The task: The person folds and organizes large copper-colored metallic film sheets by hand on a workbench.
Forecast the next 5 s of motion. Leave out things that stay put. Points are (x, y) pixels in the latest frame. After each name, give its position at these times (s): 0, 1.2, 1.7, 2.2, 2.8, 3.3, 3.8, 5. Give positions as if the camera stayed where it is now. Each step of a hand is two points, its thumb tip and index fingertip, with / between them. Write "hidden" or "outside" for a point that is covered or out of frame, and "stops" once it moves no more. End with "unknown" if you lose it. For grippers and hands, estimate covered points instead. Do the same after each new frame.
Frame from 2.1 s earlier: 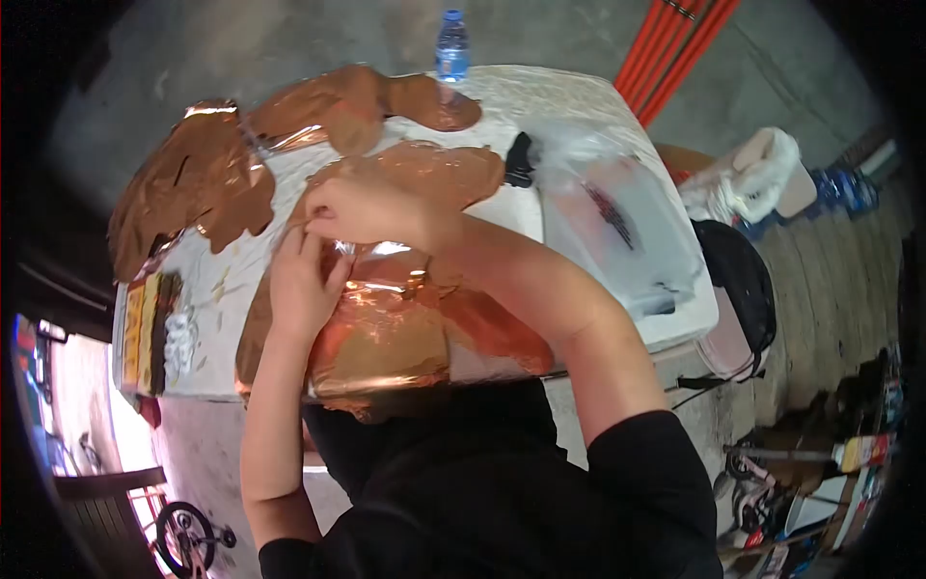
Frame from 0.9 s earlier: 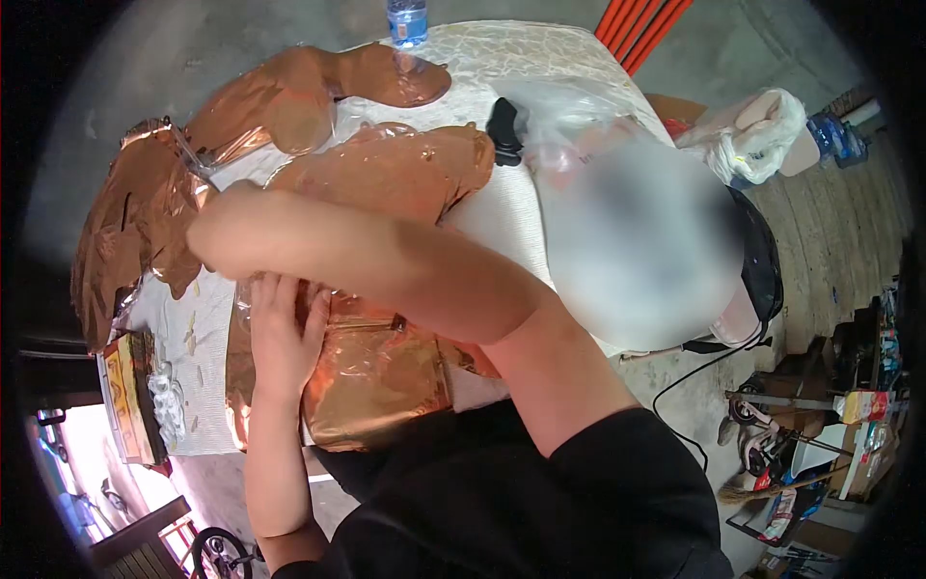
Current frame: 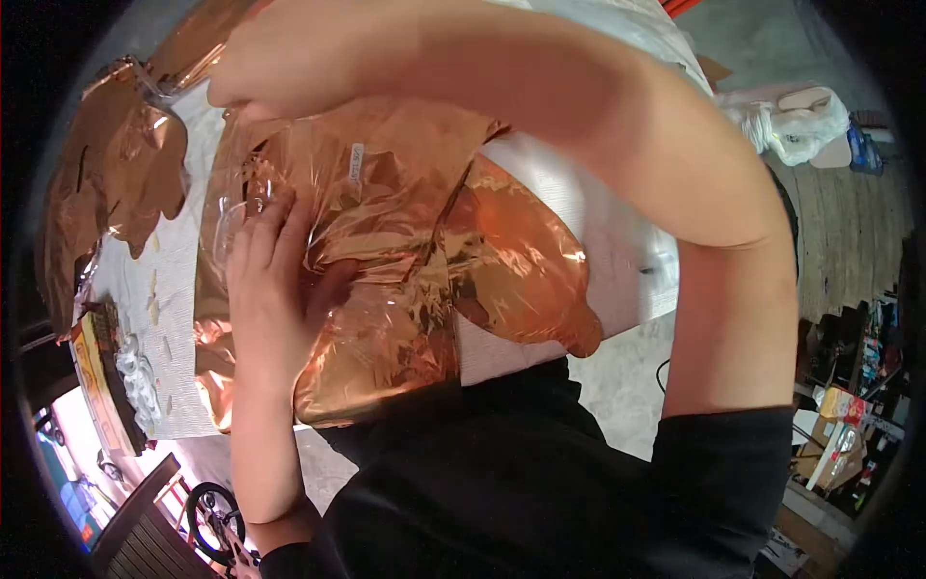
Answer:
clear plastic wrapper: (297, 181) (300, 201) (296, 160) (294, 156) (306, 151) (299, 147) (293, 142) (290, 136)
right hand: (250, 103)/(248, 100) (250, 123)/(251, 115) (324, 46)/(305, 43) (325, 85)/(330, 59) (347, 51)/(353, 41) unknown

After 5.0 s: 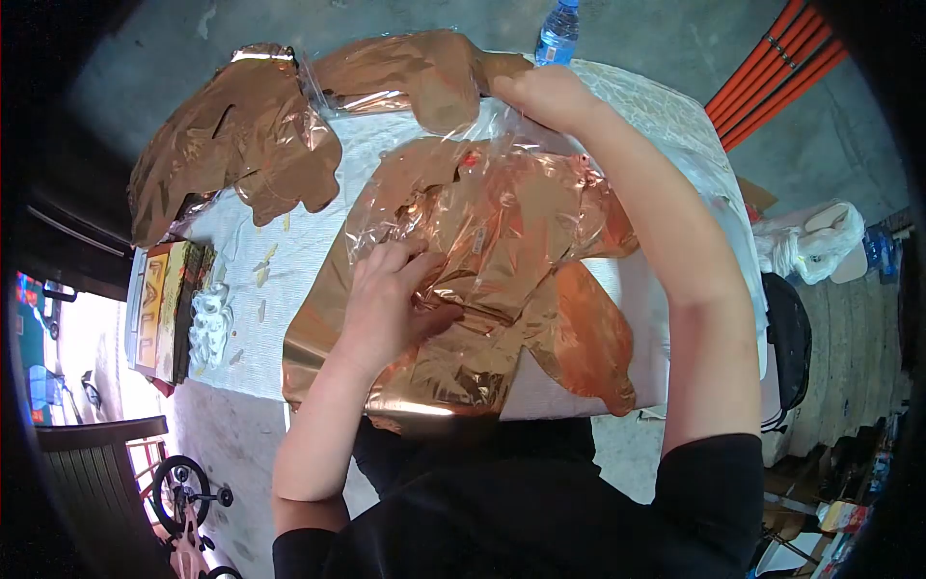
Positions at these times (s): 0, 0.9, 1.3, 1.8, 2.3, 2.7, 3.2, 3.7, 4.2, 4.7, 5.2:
clear plastic wrapper: (449, 195) (436, 195) (444, 197) (439, 208) (422, 240) (409, 243) (405, 256) (413, 248) (430, 209) (452, 163) (309, 154)
folded bundle of copper foil sheets: (492, 232) (492, 232) (492, 232) (503, 217) (461, 238) (440, 248) (432, 249) (449, 244) (495, 186) (574, 124) outside
left hand: (450, 314)/(438, 257) (515, 255)/(512, 210) (514, 261)/(511, 215) (519, 264)/(521, 250) (525, 290)/(515, 277) (522, 290)/(514, 273) (518, 285)/(514, 270) (525, 286)/(524, 274) (540, 282)/(572, 256) (384, 174)/(392, 184) (192, 227)/(212, 226)
right hand: (511, 99)/(518, 94) (539, 128)/(540, 129) (504, 73)/(506, 72) (504, 79)/(493, 69) (456, 210)/(438, 193) (461, 235)/(432, 222) (435, 251)/(393, 217) (465, 244)/(450, 227) (506, 191)/(521, 170) (610, 48)/(590, 33) (760, 8)/outside

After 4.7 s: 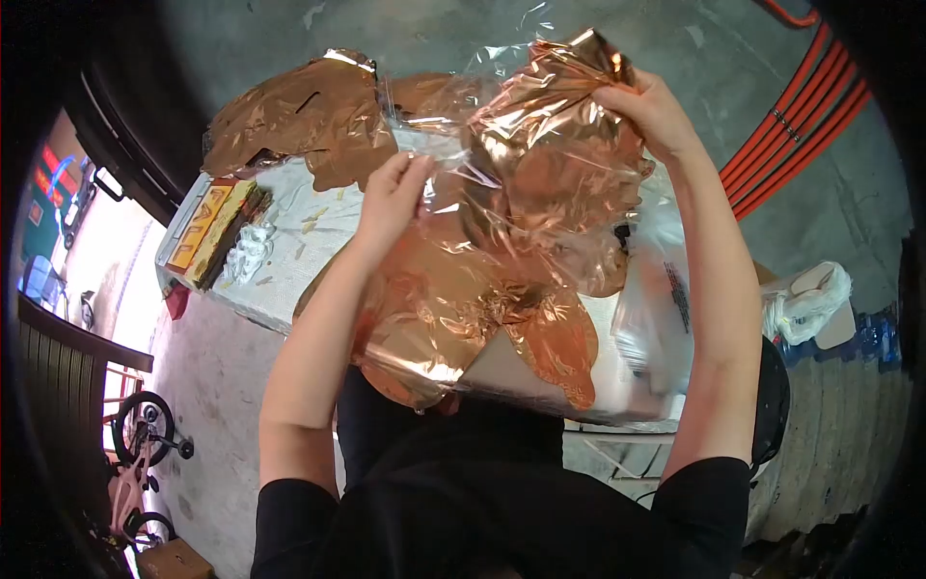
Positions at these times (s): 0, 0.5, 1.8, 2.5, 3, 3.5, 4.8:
clear plastic wrapper: (477, 166) (382, 138) hidden hidden hidden hidden hidden
folded bundle of copper foil sheets: (564, 152) (651, 57) (545, 167) (578, 165) (560, 208) (537, 209) (497, 173)
left hand: (431, 161)/(434, 172) (282, 156)/(295, 164) (316, 329)/(321, 312) (408, 336)/(438, 328) (398, 287)/(403, 245) (498, 157)/(504, 127) (432, 117)/(446, 105)
right hand: (592, 100)/(584, 90) (732, 70)/(724, 61) (620, 141)/(610, 128) (638, 144)/(629, 133) (624, 165)/(605, 141) (598, 163)/(579, 154) (581, 106)/(554, 111)

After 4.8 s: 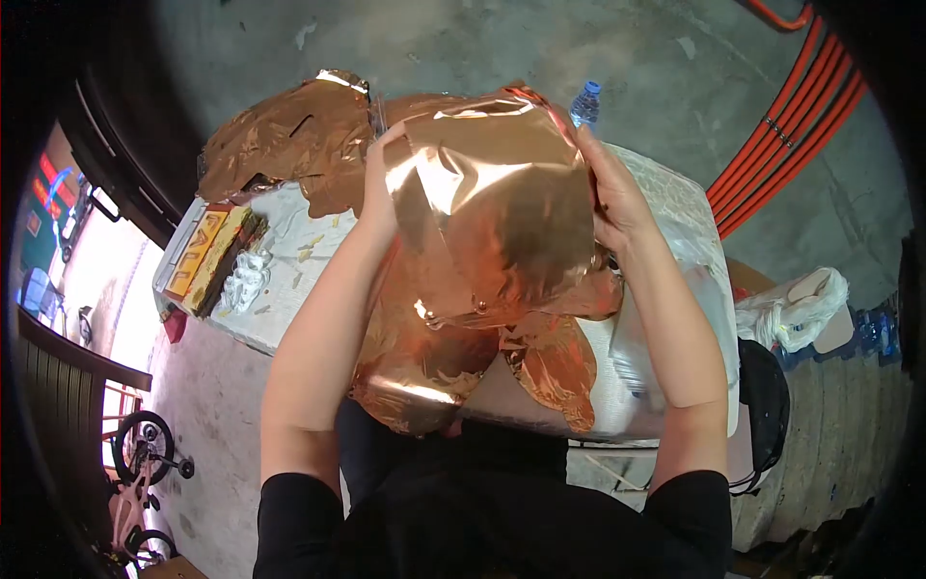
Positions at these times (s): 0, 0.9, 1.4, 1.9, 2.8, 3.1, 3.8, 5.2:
folded bundle of copper foil sheets: (492, 203) (455, 182) (529, 179) (486, 131) (532, 111) (584, 108) (657, 159) (623, 173)
left hand: (425, 146)/(440, 133) (436, 141)/(453, 115) (484, 144)/(487, 139) (418, 101)/(433, 103) (413, 107)/(432, 101) (397, 130)/(407, 124) (584, 149)/(590, 153) (438, 282)/(449, 252)
right hand: (576, 133)/(548, 137) (505, 247)/(469, 233) (514, 12)/(527, 8) (596, 138)/(584, 115) (591, 124)/(591, 118) (671, 98)/(668, 99) (727, 182)/(725, 174) (563, 179)/(575, 176)

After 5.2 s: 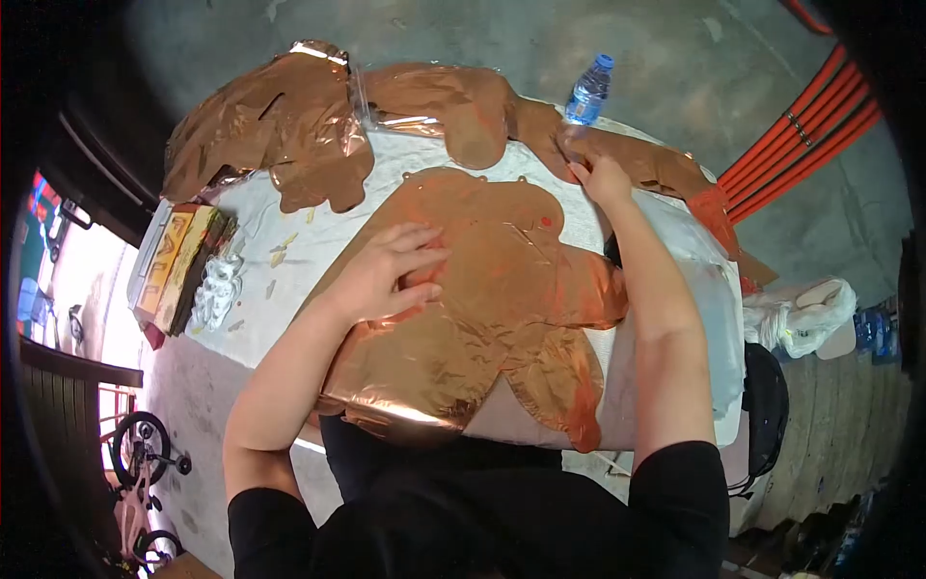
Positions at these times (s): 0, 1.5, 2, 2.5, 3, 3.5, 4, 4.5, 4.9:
large animal-shaped copper foil sheet: (470, 289) (440, 301) (435, 309) (434, 302) (426, 304) (416, 312) (397, 315) stops
left hand: (429, 290)/(441, 255) (412, 282)/(420, 251) (412, 281)/(421, 245) (391, 260)/(399, 233) (390, 261)/(398, 233) (389, 262)/(398, 233) (331, 385)/(339, 394) (367, 425)/(375, 419) (367, 421)/(375, 420)
right hand: (570, 163)/(583, 158) (472, 370)/(443, 363) (454, 374)/(435, 357) (442, 309)/(443, 248) (411, 298)/(415, 236) (400, 294)/(416, 233) (401, 293)/(403, 238) stops

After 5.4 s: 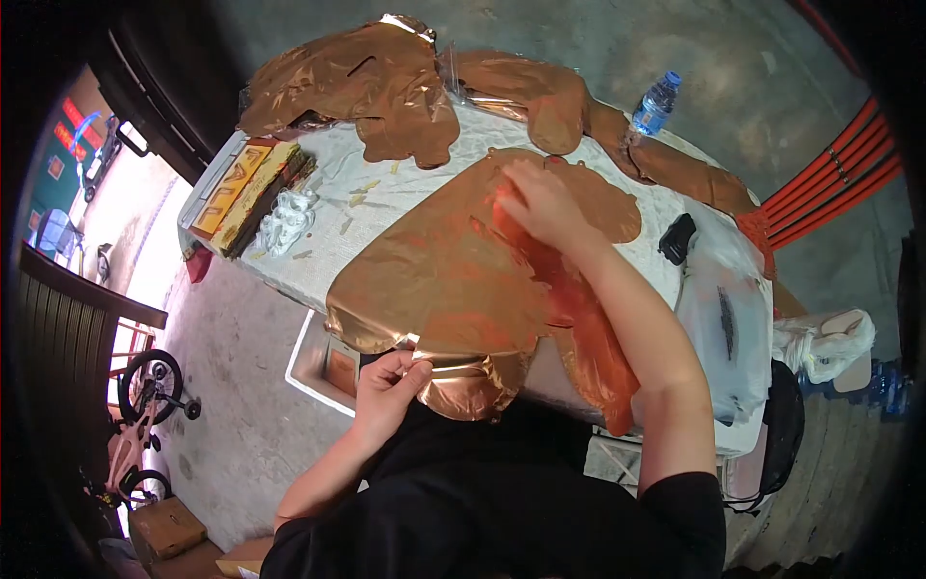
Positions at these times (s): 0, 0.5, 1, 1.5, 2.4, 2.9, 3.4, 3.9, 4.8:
left hand: (424, 365)/(430, 370) (430, 372)/(435, 374) (432, 370)/(438, 374) (428, 365)/(431, 365) (448, 370)/(451, 367) stops
right hand: (502, 201)/(502, 171) (518, 178)/(520, 168) (520, 165)/(520, 163) (513, 159)/(501, 157) (525, 158)/(523, 160) (515, 157)/(514, 152) (508, 164)/(505, 152) (500, 178)/(495, 166) (507, 192)/(506, 171)

